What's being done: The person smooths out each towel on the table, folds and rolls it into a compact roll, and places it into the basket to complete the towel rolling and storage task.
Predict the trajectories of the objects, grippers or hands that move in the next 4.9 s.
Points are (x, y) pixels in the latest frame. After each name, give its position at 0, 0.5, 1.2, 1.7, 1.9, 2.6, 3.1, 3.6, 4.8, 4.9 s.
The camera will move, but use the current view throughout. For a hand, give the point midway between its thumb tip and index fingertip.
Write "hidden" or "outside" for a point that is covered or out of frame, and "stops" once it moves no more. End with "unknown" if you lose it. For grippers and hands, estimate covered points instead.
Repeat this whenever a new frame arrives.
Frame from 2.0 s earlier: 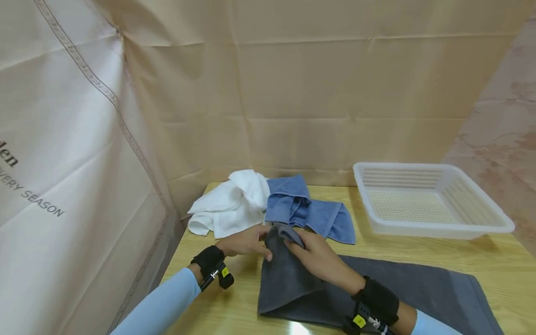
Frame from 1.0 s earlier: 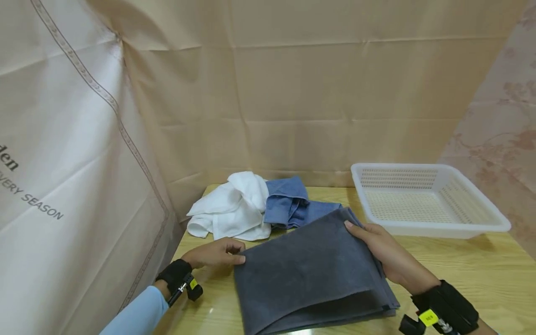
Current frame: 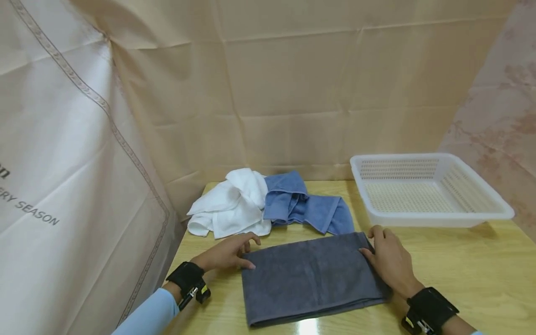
dark gray towel: (313, 277) (311, 270) (328, 253) (330, 256) (328, 247) stops
left hand: (259, 258) (269, 285) (307, 301) (310, 297) (305, 300) (307, 291) (310, 280) (308, 287) (308, 277) (308, 279)
right hand: (363, 248) (336, 239) (316, 202) (321, 228) (331, 284) (355, 293) (359, 293) (355, 293) (354, 283) (352, 285)

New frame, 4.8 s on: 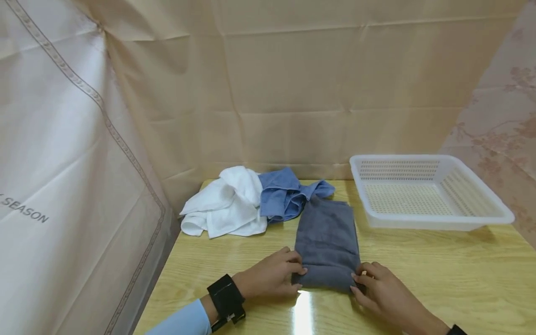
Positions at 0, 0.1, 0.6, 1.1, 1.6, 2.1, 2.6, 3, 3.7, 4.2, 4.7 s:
dark gray towel: (327, 248) (327, 248) (327, 247) (325, 246) (324, 245) (324, 243) (321, 251) (322, 252) (319, 254) stops
left hand: (305, 278) (305, 280) (307, 271) (306, 263) (307, 267) (306, 259) (304, 262) (303, 268) (301, 270) (302, 260) (301, 270)
right hand: (352, 286) (350, 288) (353, 282) (352, 274) (350, 269) (349, 267) (344, 275) (341, 273) (340, 277) (344, 267) (338, 279)

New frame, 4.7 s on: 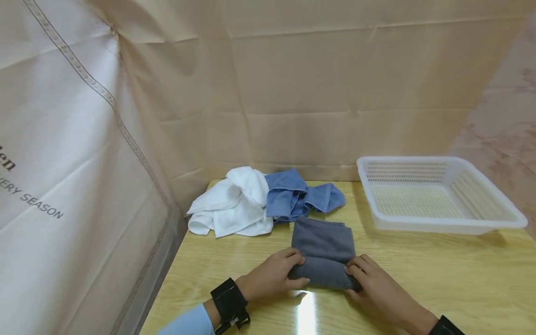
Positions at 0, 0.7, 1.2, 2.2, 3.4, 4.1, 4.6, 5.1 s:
left hand: (307, 270) (304, 255) (307, 253) (303, 255) (304, 254) (306, 253) (303, 248) (306, 256)
right hand: (344, 280) (345, 255) (343, 257) (345, 260) (341, 250) (337, 257) stops

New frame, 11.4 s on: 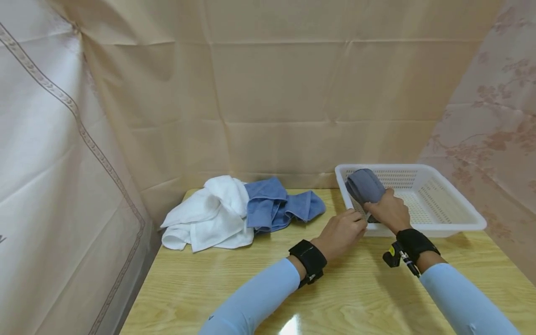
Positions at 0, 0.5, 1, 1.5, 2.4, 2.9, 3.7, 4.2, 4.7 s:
dark gray towel: (366, 190) (367, 192) (365, 194) (363, 195) (360, 196) (359, 197) (358, 198) (358, 200) (363, 205)
left hand: (367, 229) (366, 228) (366, 229) (366, 229) (366, 230) (366, 230) (366, 230) (351, 228) (295, 228)
right hand: (377, 202) (378, 206) (376, 208) (374, 209) (368, 210) unknown

